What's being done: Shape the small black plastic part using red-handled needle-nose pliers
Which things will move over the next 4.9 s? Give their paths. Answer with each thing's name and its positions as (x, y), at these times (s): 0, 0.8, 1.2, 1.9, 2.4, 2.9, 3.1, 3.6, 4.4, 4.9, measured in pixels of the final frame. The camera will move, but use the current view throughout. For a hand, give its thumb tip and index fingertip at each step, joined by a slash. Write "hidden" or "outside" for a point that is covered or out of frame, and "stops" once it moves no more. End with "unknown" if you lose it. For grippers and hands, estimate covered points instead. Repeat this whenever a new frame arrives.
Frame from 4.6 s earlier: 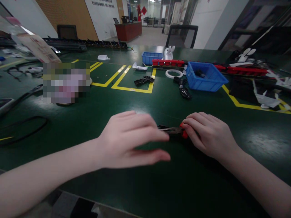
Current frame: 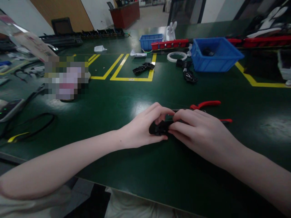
small black plastic part: (161, 128) (168, 121) (165, 120) (161, 122) (163, 126) (163, 129) stops
left hand: (168, 137)/(174, 117) (166, 126)/(170, 121) (158, 122)/(167, 113) (163, 131)/(167, 115) (168, 136)/(173, 121) (169, 137)/(174, 121) (170, 138)/(175, 121) (170, 139)/(176, 121) (166, 142)/(174, 120) (168, 143)/(166, 125)
right hand: (175, 128)/(172, 131) (181, 127)/(175, 125) (176, 125)/(171, 122) (181, 125)/(178, 127) (179, 127)/(175, 130) (172, 130)/(167, 125) (171, 130)/(167, 126) (173, 129)/(169, 127) (174, 129)/(172, 127) (173, 132)/(171, 134)

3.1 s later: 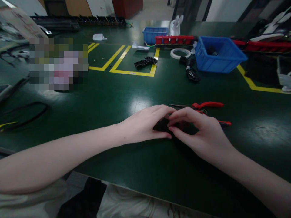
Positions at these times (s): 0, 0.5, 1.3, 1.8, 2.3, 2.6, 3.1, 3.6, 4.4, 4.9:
red-handled needle-nose pliers: (199, 110) (199, 110) (199, 110) (199, 110) (199, 110) (198, 113) (198, 111) (192, 111) (188, 120) (185, 121)
small black plastic part: (163, 125) (163, 125) (162, 127) (162, 127) (162, 125) (165, 125) (160, 120) (157, 119) (159, 130) (159, 131)
left hand: (170, 135)/(176, 118) (170, 136)/(177, 119) (166, 139)/(175, 117) (168, 140)/(166, 123) (168, 139)/(166, 121) (166, 137)/(163, 121) (163, 142)/(157, 109) (163, 136)/(169, 110) (167, 154)/(170, 121) (167, 155)/(169, 123)
right hand: (172, 127)/(169, 123) (174, 127)/(170, 124) (175, 126)/(173, 124) (174, 129)/(172, 131) (172, 131)/(170, 129) (184, 123)/(183, 113) (188, 119)/(196, 109) (189, 117)/(185, 103) (187, 118)/(185, 117) (183, 118)/(184, 119)

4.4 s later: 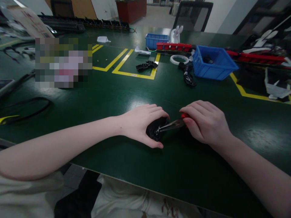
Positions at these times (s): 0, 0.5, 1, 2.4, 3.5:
left hand: (163, 150)/(167, 121) (163, 152)/(166, 123) (164, 150)/(165, 123) (164, 150)/(166, 122) (155, 147)/(167, 119)

